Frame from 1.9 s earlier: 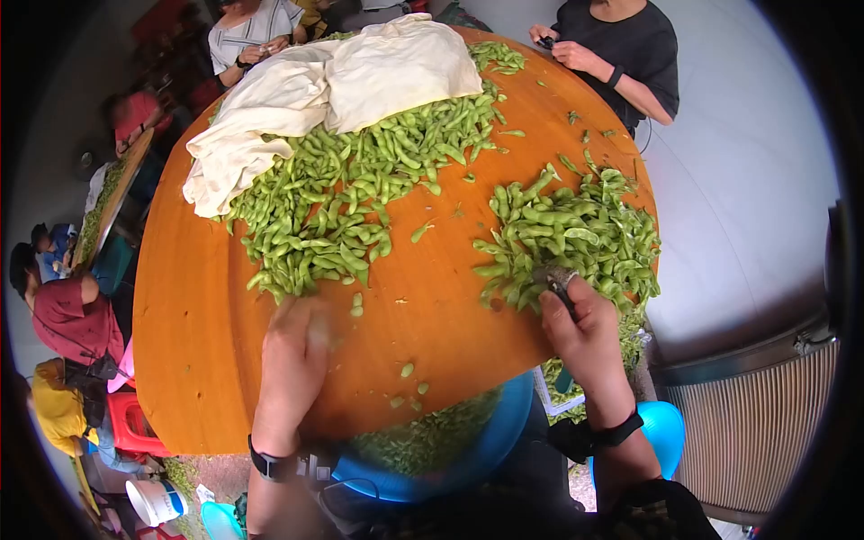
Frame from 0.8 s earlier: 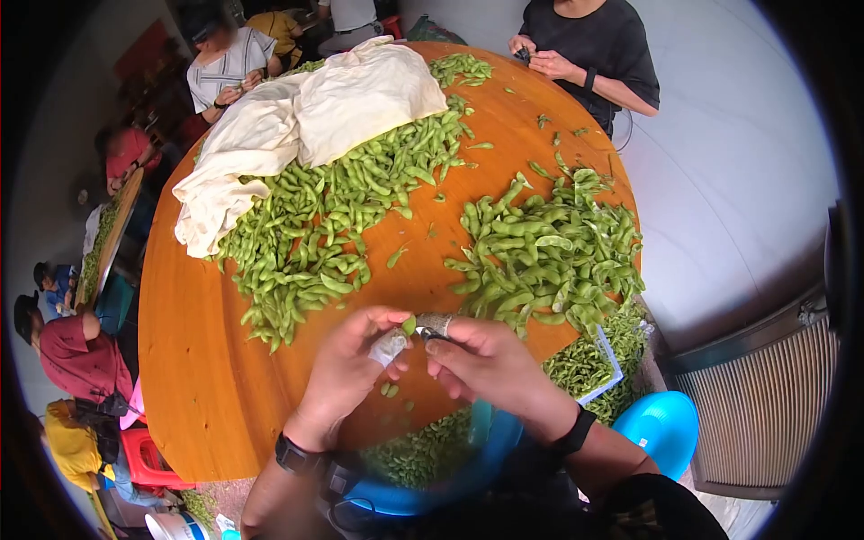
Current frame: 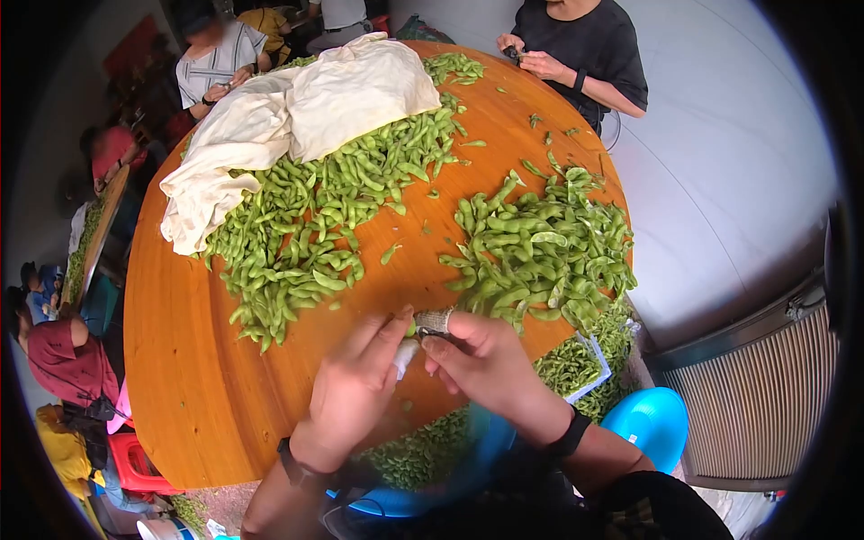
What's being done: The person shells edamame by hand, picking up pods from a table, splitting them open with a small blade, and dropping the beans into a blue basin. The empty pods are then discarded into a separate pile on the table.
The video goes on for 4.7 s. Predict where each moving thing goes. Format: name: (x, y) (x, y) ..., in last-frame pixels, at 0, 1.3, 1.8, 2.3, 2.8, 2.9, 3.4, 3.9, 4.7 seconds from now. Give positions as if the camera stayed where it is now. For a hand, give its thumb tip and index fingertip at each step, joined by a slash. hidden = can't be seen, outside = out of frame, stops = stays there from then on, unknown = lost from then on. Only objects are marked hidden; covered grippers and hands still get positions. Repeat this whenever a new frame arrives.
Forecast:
small metal blade: (429, 332) (507, 289) (426, 324) (424, 337) (544, 282) (540, 286) (437, 320) (421, 328) (423, 337)
green edamame pod: hidden hidden (394, 318) (402, 335) hidden hidden hidden hidden hidden
green edamame pod: hidden hidden hidden hidden hidden hidden (393, 311) (401, 318) (397, 334)
left hand: (396, 353)/(408, 315) (321, 323)/(334, 302) (375, 342)/(393, 304) (390, 346)/(407, 313) (360, 292)/(351, 278) (356, 283)/(346, 271) (377, 322)/(385, 313) (383, 330)/(388, 327) (389, 345)/(389, 321)
right hand: (426, 343)/(415, 337) (508, 304)/(508, 310) (433, 335)/(417, 329) (427, 342)/(414, 348) (543, 299)/(541, 299) (541, 301)/(547, 303) (443, 341)/(427, 329) (421, 339)/(406, 339) (422, 349)/(411, 341)

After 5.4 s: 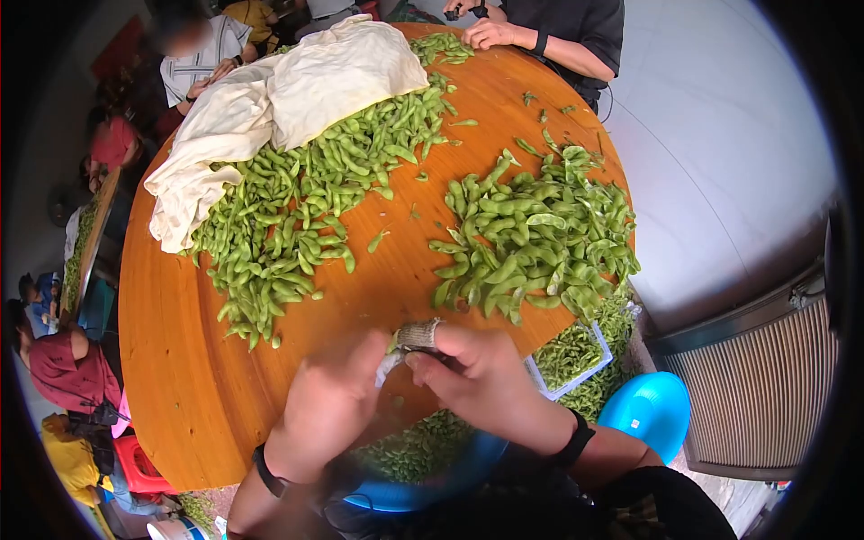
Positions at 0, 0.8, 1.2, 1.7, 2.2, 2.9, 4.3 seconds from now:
small metal blade: (412, 350) (486, 311) (476, 308) (420, 323) (410, 315) (420, 329) (415, 353)
green edamame pod: hidden hidden hidden (401, 318) (391, 313) (364, 304) (391, 352)
left hand: (374, 365)/(382, 342) (361, 346)/(377, 324) (335, 256)/(351, 239) (387, 345)/(406, 285) (376, 340)/(397, 289) (339, 300)/(348, 284) (394, 373)/(399, 344)
right hand: (413, 362)/(409, 350) (485, 323)/(479, 302) (489, 328)/(486, 316) (422, 335)/(412, 344) (413, 320)/(398, 328) (397, 342)/(406, 323) (408, 371)/(419, 378)

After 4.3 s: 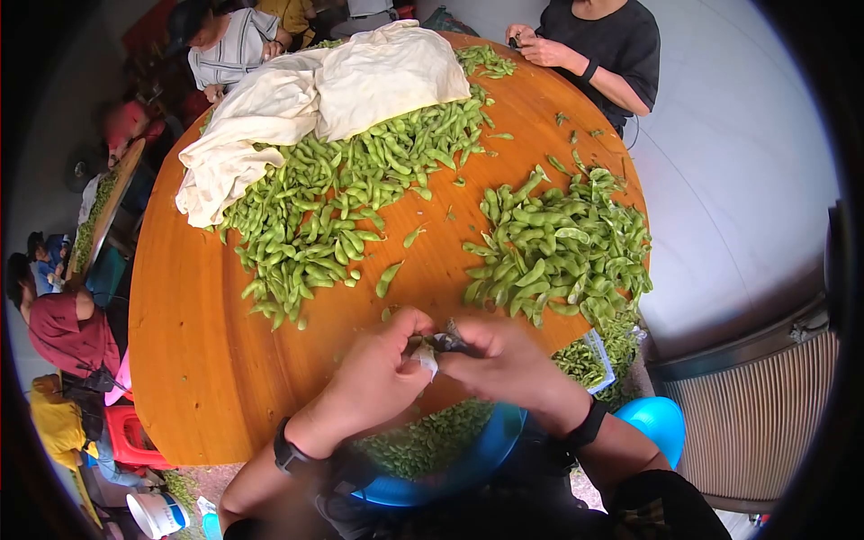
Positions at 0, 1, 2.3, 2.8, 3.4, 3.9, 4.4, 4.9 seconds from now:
small metal blade: (447, 343) (542, 271) (454, 308) (442, 327) (472, 300) (483, 295) (494, 290) (433, 312)
green edamame pod: (420, 343) (425, 370) (425, 370) (425, 370) (425, 370) hidden hidden hidden
green edamame pod: (387, 278) (387, 278) (430, 308) (418, 319) (446, 300) hidden hidden hidden
left hand: (423, 362)/(431, 335) (387, 288)/(381, 270) (421, 318)/(439, 287) (411, 319)/(425, 307) (414, 332)/(428, 314) (345, 355)/(357, 340) (326, 278)/(332, 261) (398, 326)/(418, 286)
right hand: (439, 359)/(448, 367) (539, 288)/(539, 283) (453, 322)/(442, 323) (443, 335)/(436, 330) (470, 320)/(458, 303) (448, 362)/(454, 353) (506, 309)/(493, 287) (435, 324)/(430, 336)

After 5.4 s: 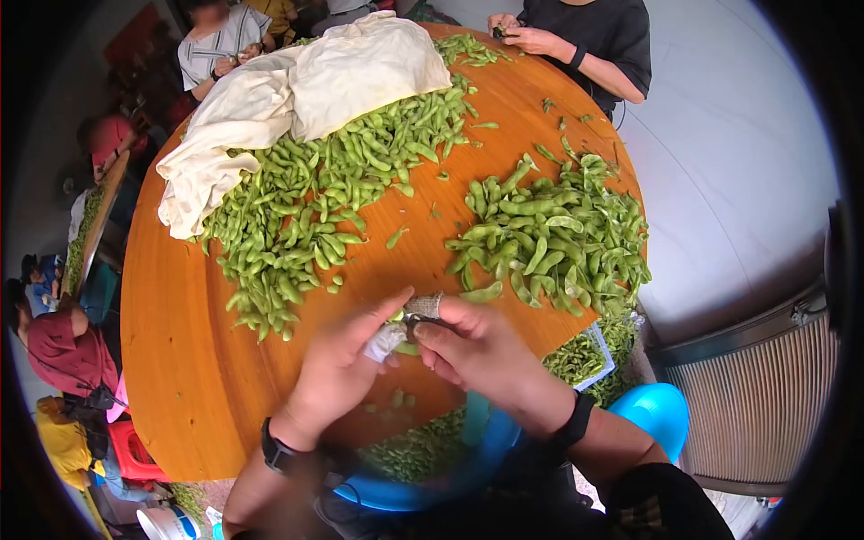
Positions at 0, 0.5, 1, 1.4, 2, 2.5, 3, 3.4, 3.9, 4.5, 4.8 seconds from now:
small metal blade: (416, 321) (414, 321) (411, 326) (430, 318) (421, 324) (425, 323) (413, 326) (459, 299) (425, 313) (421, 311) (421, 320)
green edamame pod: (398, 316) (390, 321) (387, 322) (436, 273) stops
green edamame pod: hidden hidden hidden (406, 316) (403, 317) (405, 328) (394, 330) (352, 309) (404, 324) (404, 323) (404, 332)
left hand: (383, 344)/(406, 292) (378, 334)/(391, 308) (383, 335)/(389, 313) (392, 329)/(395, 293) (381, 345)/(404, 293) (391, 341)/(417, 304) (378, 327)/(391, 312) (342, 300)/(360, 306) (396, 355)/(399, 328) (388, 344)/(392, 313) (391, 358)/(400, 308)
right hand: (420, 331)/(408, 335) (419, 334)/(410, 333) (419, 337)/(402, 329) (438, 325)/(432, 344) (425, 335)/(415, 342) (428, 322)/(411, 322) (415, 338)/(398, 341) (456, 309)/(439, 296) (414, 331)/(434, 333) (409, 336)/(431, 340) (408, 345)/(426, 351)

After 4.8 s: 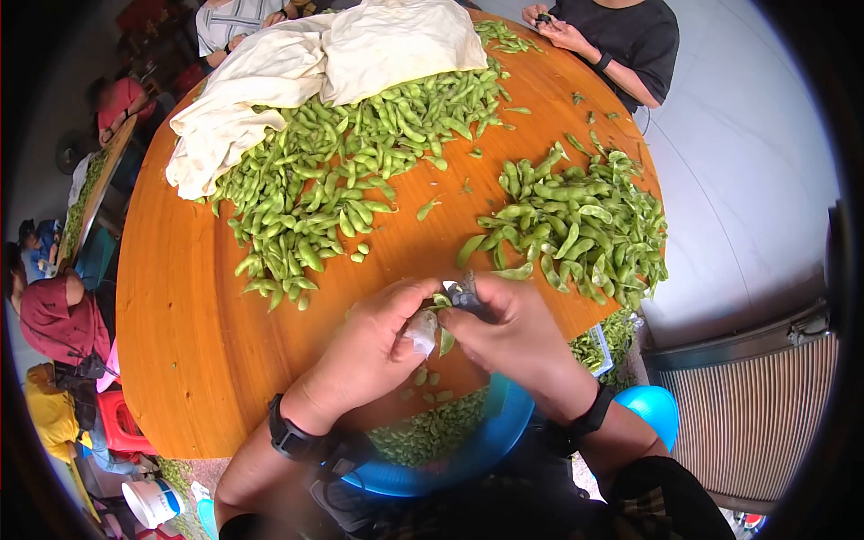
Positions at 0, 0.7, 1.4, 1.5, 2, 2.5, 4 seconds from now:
small metal blade: (458, 294) (457, 293) (467, 290) (464, 292) (473, 285) (472, 291) (465, 306)
left hand: (422, 332)/(438, 280) (410, 331)/(440, 286) (418, 327)/(432, 300) (413, 329)/(427, 306) (413, 328)/(422, 306) (413, 325)/(428, 318) (416, 319)/(445, 276)
right hand: (442, 320)/(460, 327) (444, 316)/(456, 326) (451, 313)/(465, 323) (447, 315)/(463, 323) (453, 308)/(468, 317) (454, 315)/(469, 325) (470, 320)/(447, 313)

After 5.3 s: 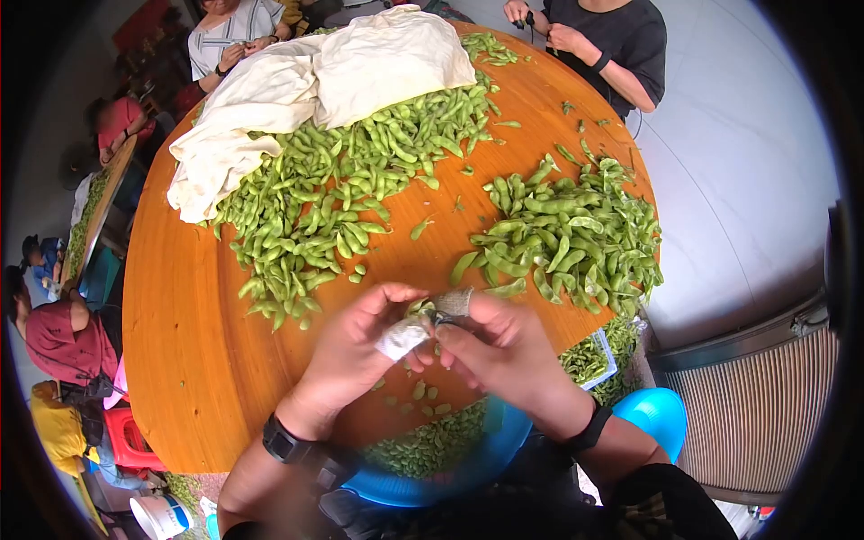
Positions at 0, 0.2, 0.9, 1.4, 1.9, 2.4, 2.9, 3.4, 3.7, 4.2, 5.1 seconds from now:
small metal blade: (445, 319) (439, 324) (445, 326) (454, 312) (444, 343) (470, 320) (452, 329) (463, 318) (460, 314) (466, 334) (548, 274)
green edamame pod: (421, 310) (418, 321) (425, 326) (435, 329) (423, 342) (434, 329) (430, 348) (430, 346) (415, 333) (437, 368) hidden
left hand: (415, 321)/(424, 300) (410, 328)/(418, 308) (419, 343)/(427, 295) (405, 351)/(430, 300) (415, 359)/(431, 303) (407, 349)/(432, 298) (424, 360)/(440, 316) (412, 350)/(422, 338) (393, 336)/(402, 321) (425, 371)/(434, 355) (486, 188)/(488, 176)
right hand: (438, 332)/(425, 329) (435, 338)/(422, 330) (435, 339)/(447, 327) (438, 330)/(448, 340) (434, 358)/(447, 342) (455, 339)/(465, 344) (442, 349)/(452, 347) (443, 349)/(447, 351) (437, 352)/(441, 353) (445, 366)/(456, 374) (549, 298)/(553, 288)

